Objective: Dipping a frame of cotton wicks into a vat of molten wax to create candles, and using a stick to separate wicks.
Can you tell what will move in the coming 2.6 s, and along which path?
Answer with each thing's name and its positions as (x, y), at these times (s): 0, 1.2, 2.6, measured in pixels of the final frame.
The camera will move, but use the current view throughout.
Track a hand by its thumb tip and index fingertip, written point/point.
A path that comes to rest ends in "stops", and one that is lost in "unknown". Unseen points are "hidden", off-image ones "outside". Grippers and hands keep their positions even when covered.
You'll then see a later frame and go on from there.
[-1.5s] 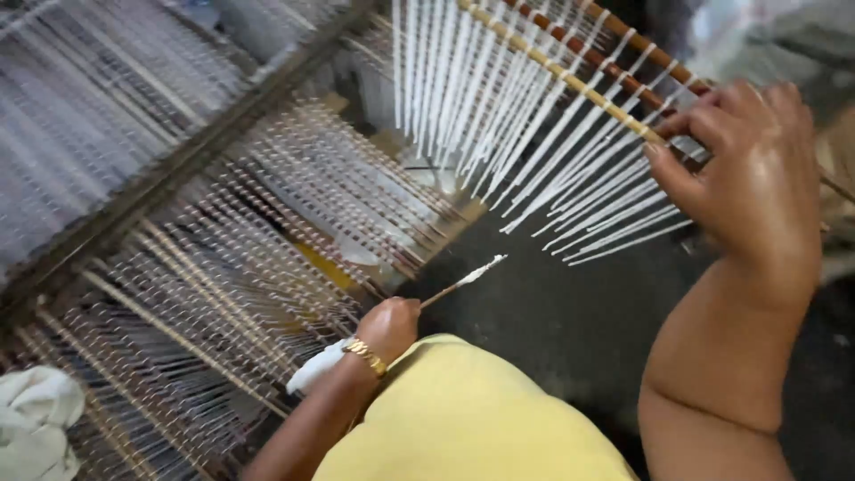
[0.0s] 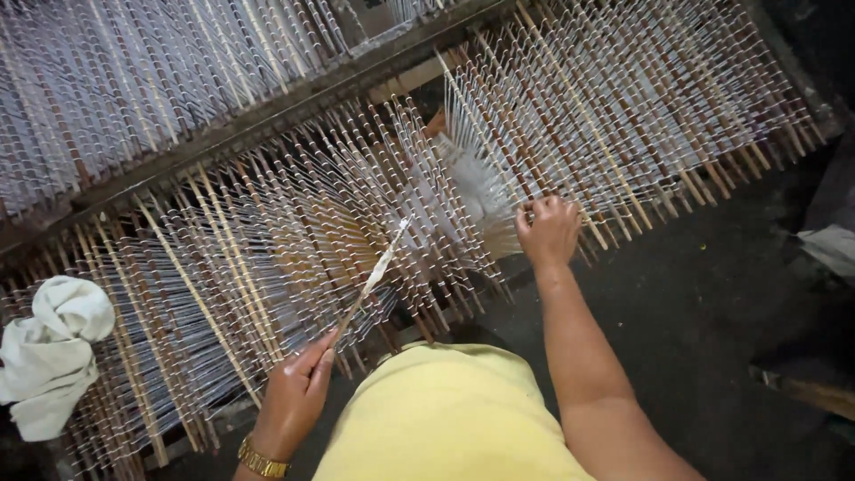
wax-coated wooden stick: (351, 314) (336, 319) (298, 345)
bunch of wooden rods with wicks: (505, 134) (495, 170) (495, 170)
bunch of wooden rods with wicks: (448, 194) (448, 194) (452, 174)
left hand: (330, 353)/(335, 327) (313, 363)/(322, 338) (279, 394)/(286, 365)
right hand: (519, 212)/(529, 208) (490, 254)/(476, 246) (467, 241)/(478, 236)

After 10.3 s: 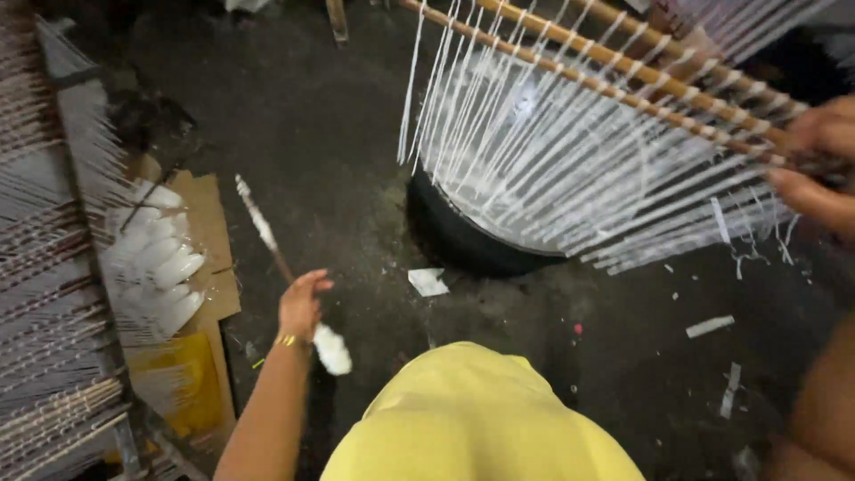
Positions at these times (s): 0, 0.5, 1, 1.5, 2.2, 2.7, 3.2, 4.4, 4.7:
wax-coated wooden stick: (286, 271) (359, 335) (402, 328) (426, 333) (421, 329) (370, 247) (364, 124) (453, 166) (456, 176)
bunch of wooden rods with wicks: (621, 73) (630, 76) (568, 104) (545, 115) (517, 132) (534, 134) (572, 76) (643, 65) (659, 62)
left hand: (314, 277)/(324, 273) (368, 346)/(376, 349) (418, 333)/(416, 349) (438, 342)/(438, 355) (434, 335)/(442, 348) (385, 245)/(406, 253) (402, 98)/(411, 131) (470, 151)/(475, 158) (480, 188)/(474, 192)
right hand: (773, 180)/(786, 159) (696, 133)/(701, 125) (619, 159)/(628, 152) (593, 172)/(598, 164) (570, 186)/(574, 180) (592, 182)/(594, 174) (659, 138)/(660, 136) (713, 121)/(723, 122) (711, 111)/(720, 112)

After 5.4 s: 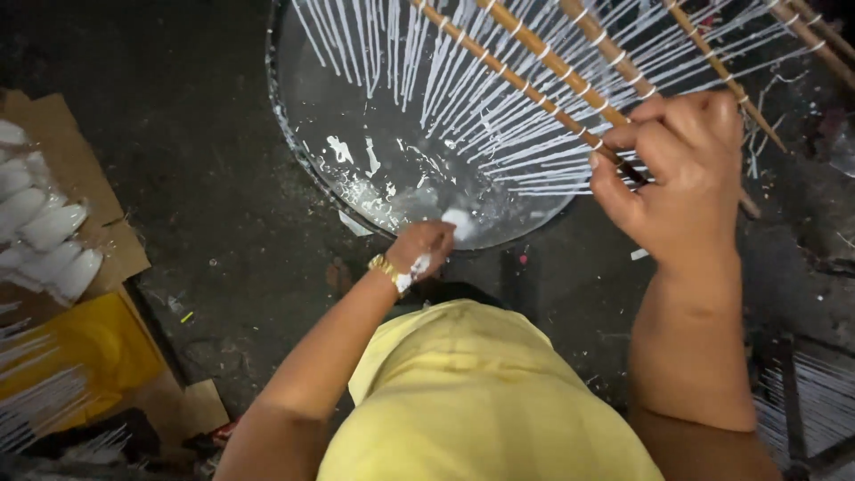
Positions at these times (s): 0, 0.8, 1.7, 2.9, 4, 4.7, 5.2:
wax-coated wooden stick: (430, 251) (282, 254) (226, 280) (318, 253) (263, 304) (158, 378) (104, 382)
bunch of wooden rods with wicks: (561, 69) (406, 84) (412, 97) (457, 85) (423, 153) outside outside
left hand: (448, 238)/(452, 240) (353, 218)/(375, 226) (296, 240)/(317, 232) (302, 281)/(304, 261) (254, 341)/(255, 320) (159, 414)/(154, 388) (113, 406)/(116, 394)
right hand: (604, 144)/(607, 151) (503, 168)/(508, 162) (477, 168)/(484, 164) (553, 156)/(570, 149) (695, 180)/(738, 159) (415, 210)/(419, 163) (73, 15)/outside

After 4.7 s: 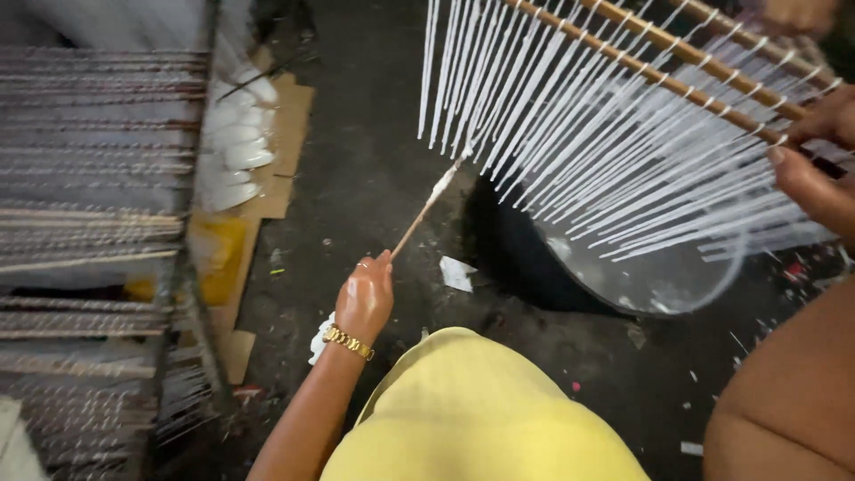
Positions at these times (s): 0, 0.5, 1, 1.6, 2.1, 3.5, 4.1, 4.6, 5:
wax-coated wooden stick: (401, 243) (317, 242) (138, 221) (6, 229) (2, 196) (29, 159) (23, 157) (16, 168) (15, 172)
bunch of wooden rods with wicks: (675, 56) outside outside outside outside outside outside stops
left hand: (387, 266)/(387, 251) (312, 262)/(314, 257) (151, 253)/(154, 245) (32, 255)/(34, 251) (32, 215)/(35, 213) (43, 171)/(48, 174) (40, 172)/(53, 172) (33, 186)/(40, 184) (35, 189)/(39, 188)
right hand: (778, 152)/(793, 132) (599, 34)/(604, 20) outside outside outside (159, 23)/(167, 21) (156, 47)/(143, 46) (181, 65)/(171, 61) (182, 66)/(164, 62)

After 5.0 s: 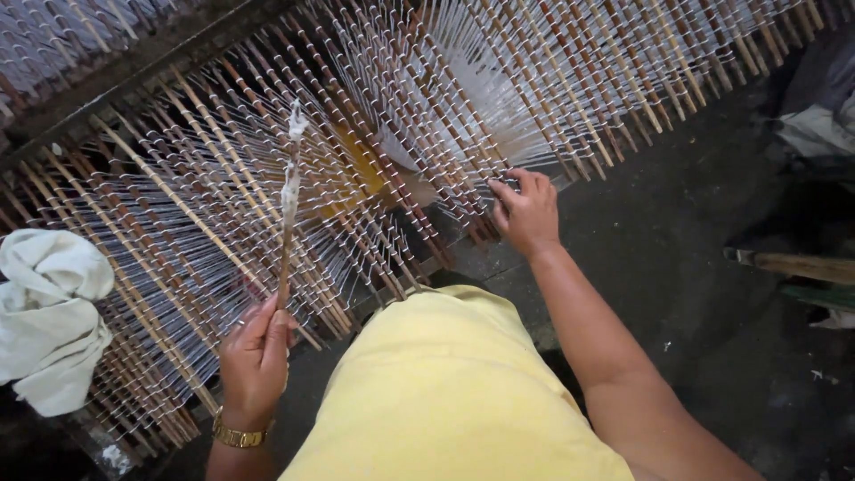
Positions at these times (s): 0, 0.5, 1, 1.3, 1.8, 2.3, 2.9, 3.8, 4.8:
wax-coated wooden stick: (285, 258) (283, 264) (280, 273) (276, 279) (238, 294) (166, 220) (286, 283) (434, 328) hidden
bunch of wooden rods with wicks: (448, 114) (448, 114) (448, 114) (448, 99) (440, 86) (525, 44) (472, 54) (470, 66) (456, 74)
left hand: (283, 318)/(287, 297) (280, 322)/(282, 298) (277, 331)/(280, 307) (275, 338)/(275, 312) (240, 353)/(246, 332) (190, 297)/(213, 277) (259, 341)/(276, 320) (419, 345)/(419, 361) (443, 235)/(447, 234)
right hand: (500, 202)/(493, 183) (492, 190)/(482, 164) (491, 186)/(481, 168) (473, 163)/(476, 158) (471, 157)/(480, 155) (567, 135)/(582, 132) (509, 140)/(518, 141) (478, 147)/(486, 139) (480, 154)/(486, 145)

